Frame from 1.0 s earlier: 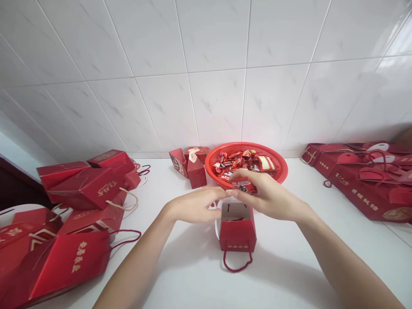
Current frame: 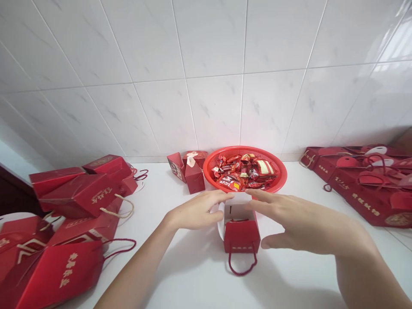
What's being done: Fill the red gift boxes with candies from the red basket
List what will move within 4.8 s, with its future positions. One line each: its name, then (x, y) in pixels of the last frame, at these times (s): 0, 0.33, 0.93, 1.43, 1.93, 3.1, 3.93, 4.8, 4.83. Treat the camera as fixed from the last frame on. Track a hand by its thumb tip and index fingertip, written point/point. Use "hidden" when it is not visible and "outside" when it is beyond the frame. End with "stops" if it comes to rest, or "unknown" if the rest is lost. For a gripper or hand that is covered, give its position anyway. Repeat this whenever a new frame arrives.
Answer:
red gift box with rope handle: (241, 228) (243, 232) (239, 232) (240, 237) (245, 238) (395, 240) hidden outside outside
left hand: (221, 215)/(240, 197) (236, 227)/(238, 218) (243, 234)/(247, 212) (243, 228)/(235, 219) (243, 221)/(233, 226) (272, 264)/(273, 233) (201, 160)/(200, 159) (185, 150)/(186, 145) (187, 150)/(187, 146)
right hand: (263, 241)/(243, 219) (261, 226)/(256, 220) (251, 236)/(256, 238) (256, 230)/(260, 231) (251, 245)/(247, 226) (367, 246)/(380, 218) unknown

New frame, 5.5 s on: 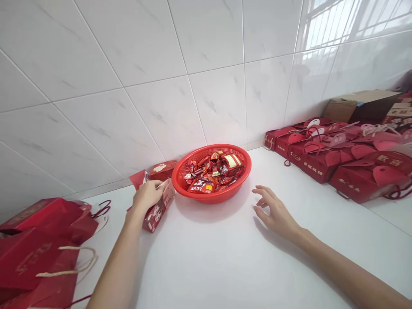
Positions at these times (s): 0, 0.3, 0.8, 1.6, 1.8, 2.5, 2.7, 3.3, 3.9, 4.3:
red and cream cartoon couple gift box: (158, 207) (142, 214) (212, 236) (222, 243) stops
handful of candies with a yellow-striped red packet: (232, 160) (232, 160) (232, 160) (232, 160) (232, 160) (232, 160) (232, 160) (232, 160) (226, 157) (224, 156)
left hand: (165, 185)/(164, 187) (154, 184)/(152, 189) (210, 205)/(211, 213) (192, 201)/(203, 199) (203, 188)/(211, 187) (201, 184)/(205, 177) (208, 191)/(208, 176) (193, 170)/(199, 163) (215, 199)/(217, 182) (215, 201)/(215, 185)
right hand: (257, 206)/(251, 195) (254, 205)/(249, 196) (242, 230)/(234, 213) (223, 171)/(223, 179) (226, 177)/(220, 166) (224, 178)/(214, 167) (223, 178)/(215, 168) (224, 177)/(217, 170) (229, 170)/(219, 166) (224, 173)/(215, 168)

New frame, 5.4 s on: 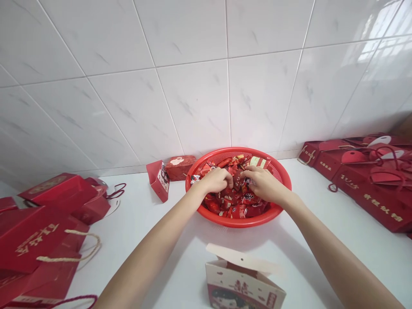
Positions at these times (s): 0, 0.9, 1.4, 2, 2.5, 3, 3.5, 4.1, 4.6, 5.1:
handful of candies with a yellow-striped red packet: (257, 164) (261, 163) (263, 163) (266, 159) (266, 160) (268, 159) (271, 157) (267, 156) stops
left hand: (221, 184)/(232, 190) (234, 201)/(236, 197) (233, 183)/(240, 178) (245, 219)/(251, 205) (243, 204)/(242, 202) (236, 177)/(231, 181) (242, 176)/(245, 176) (241, 183)/(247, 184) (254, 207)/(261, 196) (240, 188)/(247, 189)
right hand: (254, 183)/(240, 178) (254, 177)/(247, 177) (250, 186)/(245, 186) (255, 174)/(253, 177) (255, 175)/(253, 179) (253, 174)/(252, 176) (254, 169)/(250, 168) (257, 165)/(253, 164) (257, 170)/(251, 169) (255, 169)/(251, 169)

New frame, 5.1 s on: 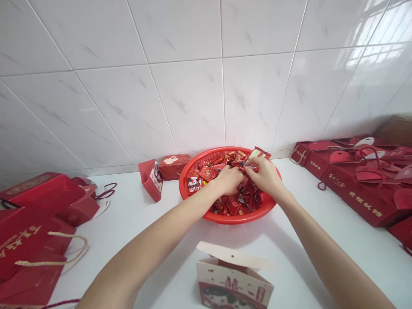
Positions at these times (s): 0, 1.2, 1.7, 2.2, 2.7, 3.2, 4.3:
handful of candies with a yellow-striped red packet: (258, 156) (258, 164) (253, 167) (245, 165) (248, 163) (246, 160) (245, 159)
left hand: (234, 187)/(241, 189) (232, 187)/(233, 189) (226, 177)/(233, 172) (238, 160)/(237, 161) (242, 158)/(240, 159) (239, 162)/(237, 153) (236, 153)/(233, 151)
right hand: (249, 168)/(245, 169) (258, 166)/(255, 156) (256, 168)/(248, 167) (243, 163)/(242, 158) (245, 167)/(243, 164) (242, 160)/(241, 155) (246, 157)/(247, 164)

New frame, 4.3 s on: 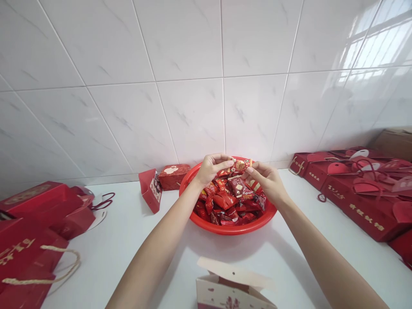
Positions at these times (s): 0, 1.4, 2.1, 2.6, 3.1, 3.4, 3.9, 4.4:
handful of candies with a yellow-striped red packet: (245, 170) (244, 171) (243, 171) (247, 173) (254, 174) (254, 176) (253, 175) (249, 174)
left hand: (236, 164)/(234, 162) (240, 170)/(239, 163) (233, 165)/(237, 158) (238, 167)/(238, 163) (225, 191)/(227, 184) (226, 195)/(230, 185) (234, 173)/(229, 177) (238, 179)/(237, 177)
right hand: (246, 168)/(247, 175) (246, 166)/(246, 170) (242, 174)/(245, 166) (240, 175)/(242, 163) (253, 165)/(251, 168) (253, 170)/(254, 169) (249, 169)/(252, 172) (245, 170)/(247, 171)

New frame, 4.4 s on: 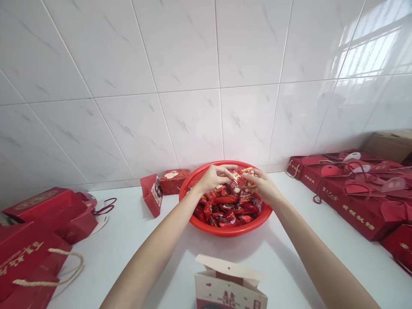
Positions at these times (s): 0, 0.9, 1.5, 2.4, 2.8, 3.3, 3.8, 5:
handful of candies with a yellow-striped red packet: (245, 178) (248, 179) (249, 178) (252, 177) stops
left hand: (235, 183)/(235, 181) (219, 200)/(228, 190) (221, 190)/(225, 185) (217, 176)/(223, 172) (211, 175)/(217, 173) (220, 184)/(221, 184) (227, 182)/(228, 174) (215, 170)/(220, 165)

